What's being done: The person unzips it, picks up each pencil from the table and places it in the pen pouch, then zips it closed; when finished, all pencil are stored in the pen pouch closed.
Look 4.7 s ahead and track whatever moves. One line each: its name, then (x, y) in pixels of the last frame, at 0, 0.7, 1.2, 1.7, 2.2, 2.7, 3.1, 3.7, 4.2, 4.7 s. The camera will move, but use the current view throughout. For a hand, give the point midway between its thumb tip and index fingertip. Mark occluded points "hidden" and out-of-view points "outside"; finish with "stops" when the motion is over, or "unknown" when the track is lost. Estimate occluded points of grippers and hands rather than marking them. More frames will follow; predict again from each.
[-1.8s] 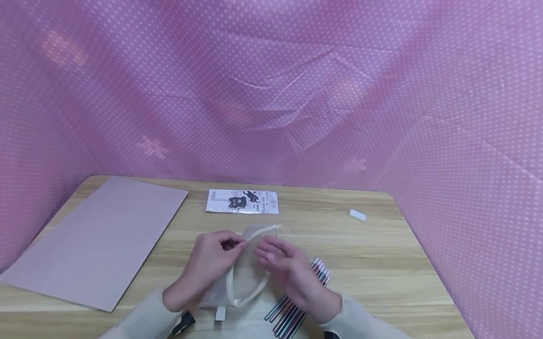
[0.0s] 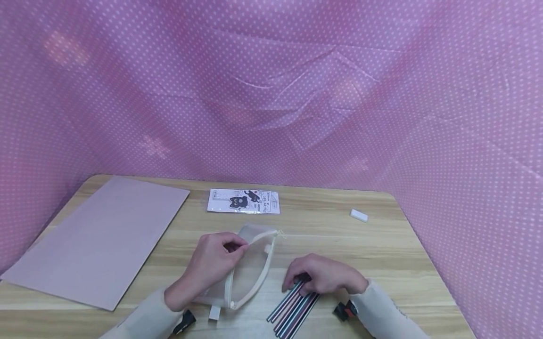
teal striped pencil: (289, 295) (291, 296) (293, 272) (287, 279) (281, 279) (271, 278) (266, 271) (260, 269) hidden hidden
right hand: (289, 290) (290, 291) (285, 273) (276, 273) (267, 265) (262, 258) (260, 248) (257, 247) (258, 247) (268, 243)

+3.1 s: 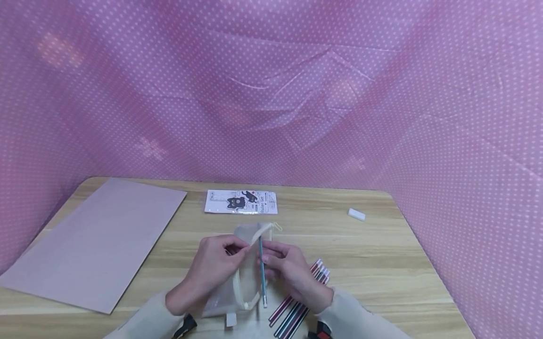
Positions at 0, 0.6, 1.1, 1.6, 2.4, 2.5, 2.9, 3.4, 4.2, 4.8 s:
right hand: (257, 249) (254, 248) (256, 248) (265, 243) (297, 230) (298, 230) (282, 260) (281, 287) (289, 294) (291, 294)

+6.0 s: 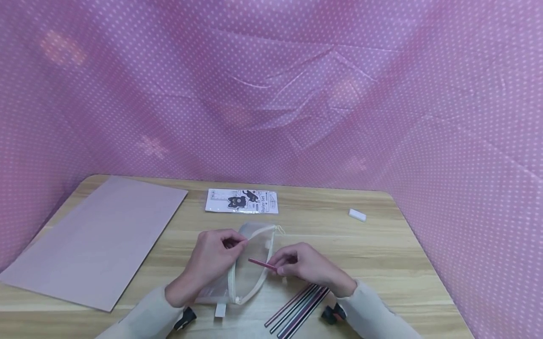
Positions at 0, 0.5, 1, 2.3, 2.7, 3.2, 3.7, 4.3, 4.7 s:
red striped pencil: (284, 272) (279, 277) (270, 272) hidden hidden hidden hidden hidden hidden
right hand: (269, 268) (261, 262) (261, 248) (258, 246) (263, 242) (285, 234) (302, 230) (284, 292) (295, 302)

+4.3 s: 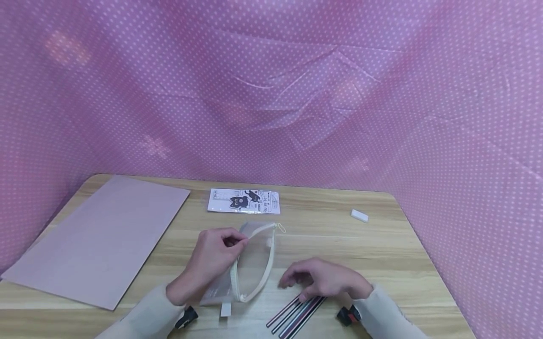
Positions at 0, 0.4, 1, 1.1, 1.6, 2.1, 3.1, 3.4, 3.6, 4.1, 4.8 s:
red striped pencil: (296, 299) (296, 299) (298, 301) (298, 301) (297, 299) (298, 269) (275, 270) (271, 269) (265, 272) (250, 272) (246, 266)
left hand: (244, 242) (244, 243) (245, 243) (245, 243) (245, 243) (244, 243) (247, 245) (250, 248) (253, 251) (250, 247) (246, 241)
right hand: (286, 292) (297, 302) (297, 299) (297, 297) (294, 293) (287, 269) (264, 252) (262, 247) (257, 250) (258, 247) (268, 242)

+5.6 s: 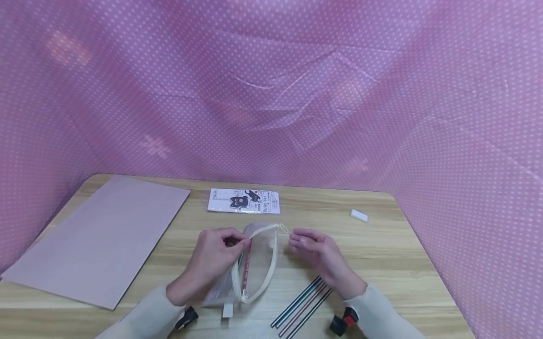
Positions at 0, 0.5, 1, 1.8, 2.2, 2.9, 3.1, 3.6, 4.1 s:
black striped pencil: (298, 299) (298, 299) (297, 300) (298, 284) (297, 281) (288, 274) (285, 272) (268, 268) (261, 268)
right hand: (292, 236) (298, 292) (302, 293) (297, 283) (298, 281) (281, 270) (276, 265) (260, 253) (256, 250)

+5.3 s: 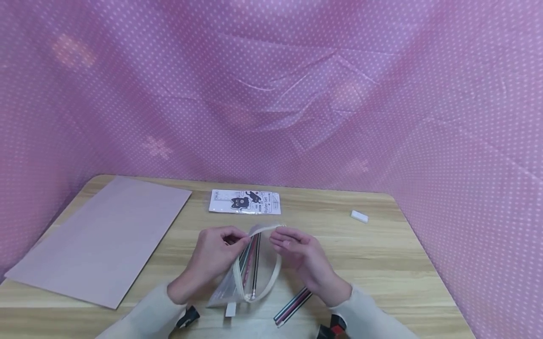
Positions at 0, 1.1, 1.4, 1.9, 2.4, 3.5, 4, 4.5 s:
red striped pencil: (300, 298) (300, 298) (300, 298) (300, 298) (300, 295) (303, 278) (298, 268) (288, 272)
right hand: (275, 237) (298, 256) (294, 282) (294, 294) (296, 293) (293, 280) (288, 265) (275, 259)

